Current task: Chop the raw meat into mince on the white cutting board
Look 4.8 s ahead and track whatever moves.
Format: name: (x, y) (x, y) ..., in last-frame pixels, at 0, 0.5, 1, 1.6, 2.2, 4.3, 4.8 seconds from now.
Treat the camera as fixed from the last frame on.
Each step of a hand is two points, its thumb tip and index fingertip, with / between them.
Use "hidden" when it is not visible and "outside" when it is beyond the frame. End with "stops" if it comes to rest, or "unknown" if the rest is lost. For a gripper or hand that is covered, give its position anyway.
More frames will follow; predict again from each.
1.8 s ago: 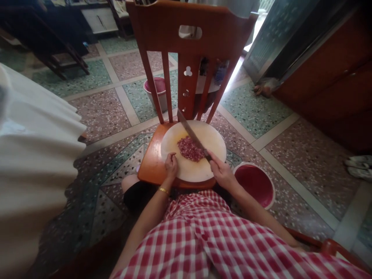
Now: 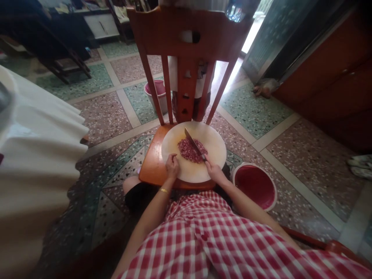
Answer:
kitchen knife with dark handle: (195, 145) (196, 146) (193, 138) (190, 152) (189, 147) (189, 134) (192, 150)
right hand: (208, 162)/(205, 154) (208, 163)/(205, 155) (209, 165)/(207, 153) (204, 170)/(201, 159) (205, 172)/(202, 160) (206, 164)/(202, 154) (205, 166)/(202, 158)

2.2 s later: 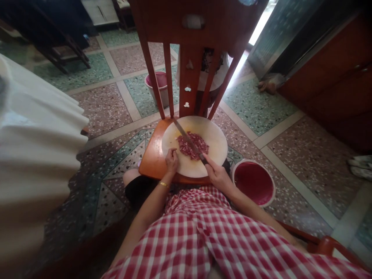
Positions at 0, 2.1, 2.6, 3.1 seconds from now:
kitchen knife with dark handle: (190, 141) (191, 128) (193, 145) hidden
right hand: (206, 166)/(203, 155) (207, 159)/(204, 149) (206, 161)/(203, 153) unknown

